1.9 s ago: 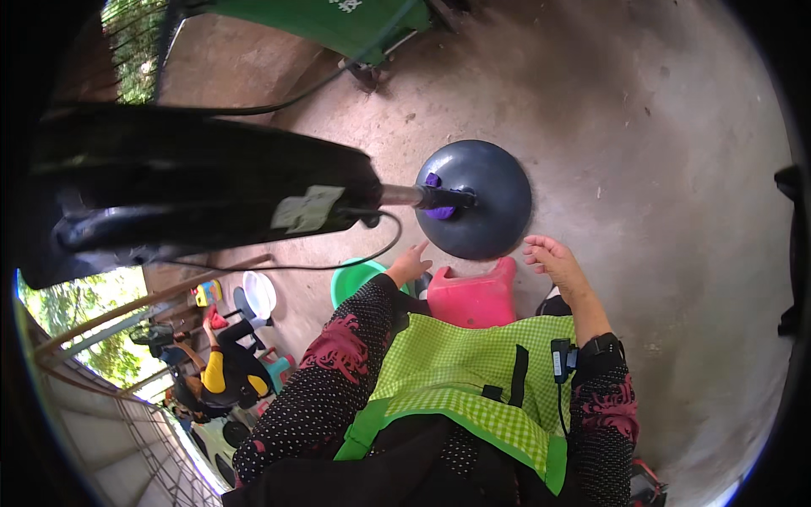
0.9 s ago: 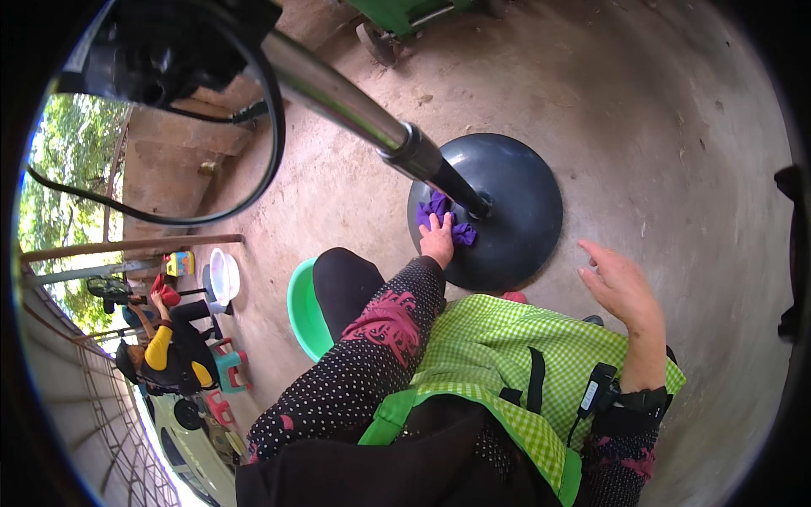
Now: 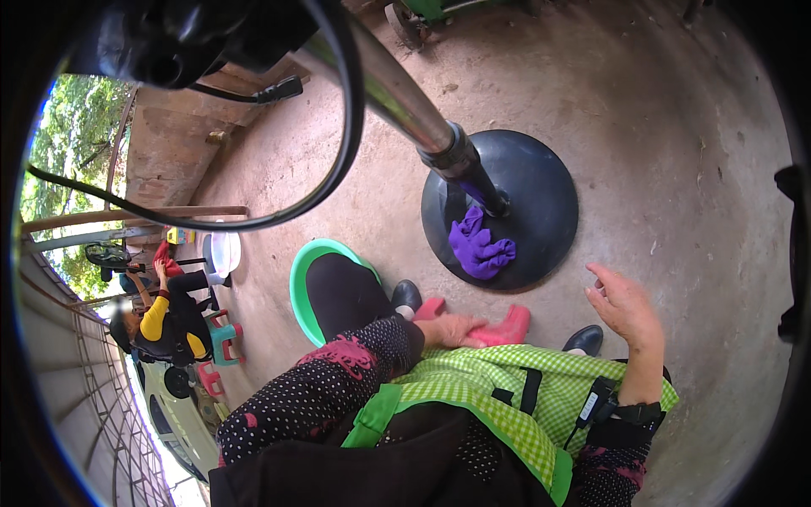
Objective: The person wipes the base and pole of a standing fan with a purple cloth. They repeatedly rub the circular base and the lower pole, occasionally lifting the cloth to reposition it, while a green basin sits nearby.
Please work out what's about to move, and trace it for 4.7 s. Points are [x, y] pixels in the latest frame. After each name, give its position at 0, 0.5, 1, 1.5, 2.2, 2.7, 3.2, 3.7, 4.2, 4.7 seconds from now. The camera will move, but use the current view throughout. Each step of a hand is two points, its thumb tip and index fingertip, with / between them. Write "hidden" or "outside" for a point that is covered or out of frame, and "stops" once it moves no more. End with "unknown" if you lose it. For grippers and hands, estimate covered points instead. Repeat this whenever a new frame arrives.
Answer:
purple cloth: [480, 246] [480, 246] [480, 246] [480, 246] [494, 245] [484, 228] [517, 153] [456, 214] [499, 243] [506, 161]
red plastic stool: [488, 330] [518, 337] hidden hidden hidden [531, 333] stops
left hand: [482, 352]/[485, 328] [485, 365]/[494, 357] [490, 336]/[497, 312] [494, 311]/[506, 283] [487, 272]/[495, 240] [467, 234]/[478, 218] [507, 161]/[510, 140] [464, 226]/[440, 217] [490, 244]/[481, 240] [501, 167]/[499, 152]
right hand: [592, 295]/[593, 269] [596, 289]/[594, 263] [607, 309]/[609, 283] [590, 382]/[595, 357] [610, 317]/[612, 292] [621, 353]/[624, 320] [613, 337]/[615, 308] [612, 343]/[612, 312] [616, 339]/[618, 309] [618, 339]/[619, 305]

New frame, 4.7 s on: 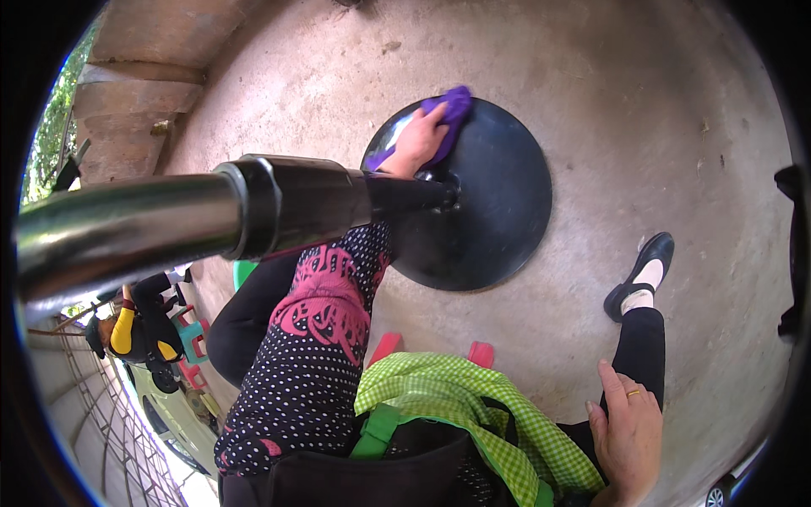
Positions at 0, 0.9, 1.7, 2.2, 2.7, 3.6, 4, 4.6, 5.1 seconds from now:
purple cloth: [446, 120] [496, 247] [468, 115] [506, 226] [498, 179] [467, 271] [486, 154] [486, 256] [423, 234]
left hand: [441, 129]/[439, 108] [493, 249]/[490, 222] [488, 120]/[467, 104] [507, 251]/[527, 237] [491, 202]/[495, 186] [459, 274]/[467, 268] [489, 134]/[497, 121] [482, 286]/[502, 276] [416, 242]/[428, 236]
right hand: [597, 412]/[606, 367] [600, 404]/[613, 367] [596, 428]/[615, 385] [594, 416]/[609, 378] [599, 411]/[614, 373] [597, 406]/[611, 370] [600, 412]/[613, 372] [588, 393]/[597, 355] [584, 376]/[589, 337]

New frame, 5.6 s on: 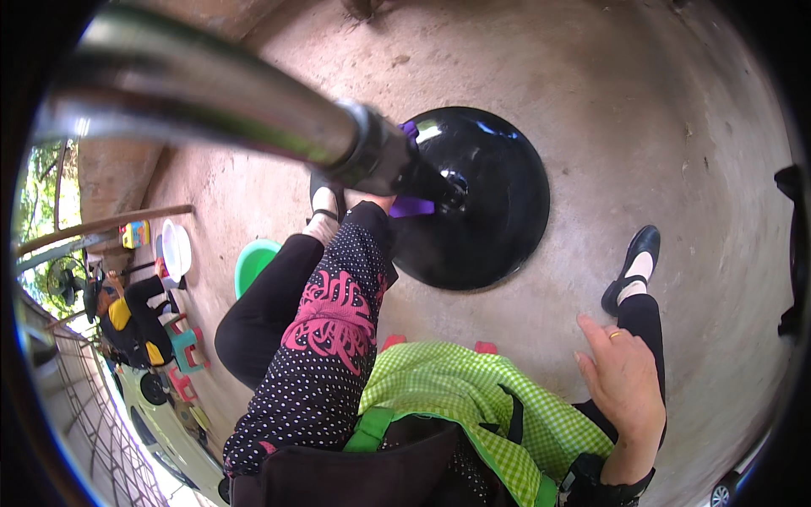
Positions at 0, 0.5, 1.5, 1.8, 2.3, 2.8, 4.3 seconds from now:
purple cloth: [408, 200] [438, 130] [458, 255] [434, 225] [438, 231] [422, 200] [263, 112]
left hand: [405, 162]/[404, 140] [438, 128]/[457, 116] [461, 266]/[457, 245] [420, 214]/[411, 205] [448, 248]/[431, 232] [419, 190]/[411, 181] [226, 117]/[244, 91]
right hand: [585, 362]/[588, 323] [593, 363]/[598, 321] [598, 348]/[601, 313] [597, 348]/[603, 312] [590, 340]/[592, 303] [588, 342]/[593, 308] [309, 428]/[285, 412]

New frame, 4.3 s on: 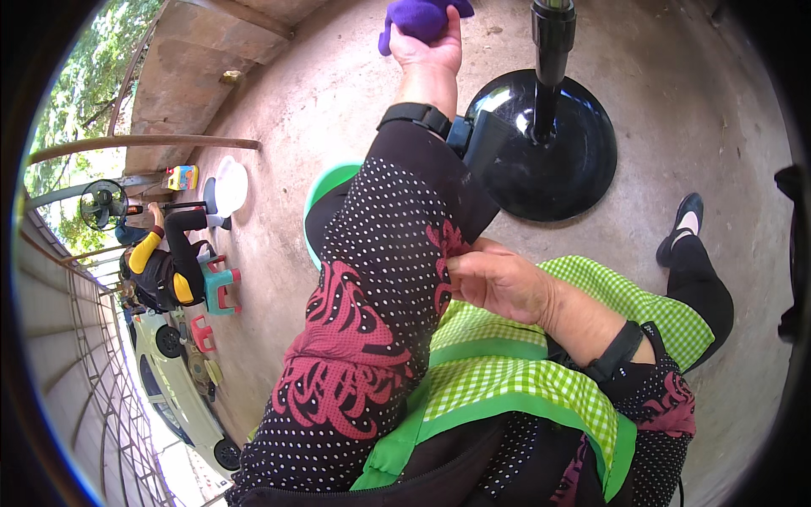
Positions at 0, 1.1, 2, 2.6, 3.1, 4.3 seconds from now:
purple cloth: [421, 18] outside [495, 109] [490, 163] [494, 112] [491, 110]
left hand: [387, 13]/outside outside [502, 115]/[490, 111] [490, 165]/[471, 156] [496, 111]/[485, 94] [497, 130]/[490, 111]
right hand: [447, 258]/[412, 249] [443, 239]/[419, 250] [482, 215]/[478, 210] [604, 219]/[598, 205] [653, 225]/[652, 196] [647, 235]/[649, 213]

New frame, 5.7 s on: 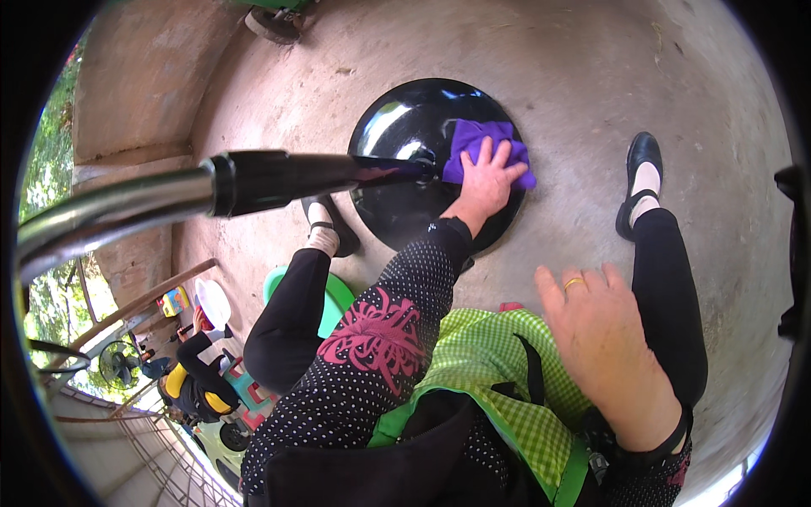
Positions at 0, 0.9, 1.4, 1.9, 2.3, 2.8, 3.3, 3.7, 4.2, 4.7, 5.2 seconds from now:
purple cloth: [488, 150] [382, 199] [379, 142] [417, 206] [406, 200] [407, 203] [411, 197] [410, 121] [403, 126] [391, 196] [452, 204]
left hand: [505, 180]/[521, 167] [369, 200]/[377, 191] [388, 160]/[379, 137] [427, 225]/[420, 198] [363, 217]/[351, 201] [404, 210]/[374, 204] [385, 184]/[372, 166] [400, 118]/[424, 96] [387, 114]/[403, 88] [371, 195]/[354, 176] [455, 210]/[437, 192]
right hand: [558, 310]/[550, 269] [569, 285]/[561, 253] [530, 286]/[537, 253] [549, 281]/[540, 251] [552, 275]/[544, 241] [536, 273]/[537, 252] [547, 292]/[539, 254] [547, 301]/[536, 256] [546, 288]/[536, 249] [557, 297]/[547, 265] [557, 302]/[549, 270]

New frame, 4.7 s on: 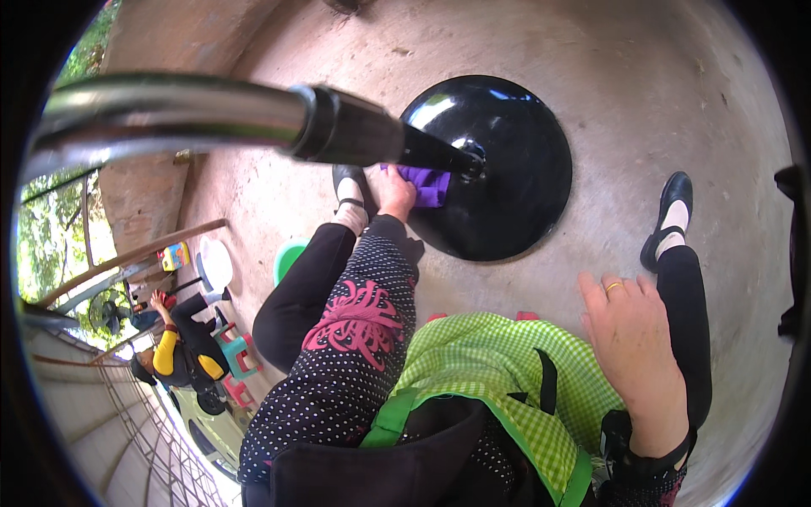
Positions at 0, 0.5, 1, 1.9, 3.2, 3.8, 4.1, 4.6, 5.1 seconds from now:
purple cloth: [424, 185] [487, 204] [527, 133] [533, 201] [471, 108] [431, 197] [512, 196] [495, 116] [590, 178]
left hand: [405, 180]/[390, 159] [489, 211]/[475, 190] [502, 112]/[495, 102] [535, 241]/[555, 225] [457, 130]/[485, 119] [458, 208]/[445, 183] [530, 202]/[522, 175] [515, 138]/[512, 125] [585, 197]/[580, 166]
right hand: [596, 311]/[592, 279] [593, 317]/[593, 284] [604, 323]/[608, 283] [598, 308]/[596, 270] [584, 294]/[579, 261] [580, 306]/[579, 272] [589, 305]/[590, 272] [599, 311]/[604, 269] [607, 257]/[618, 197]

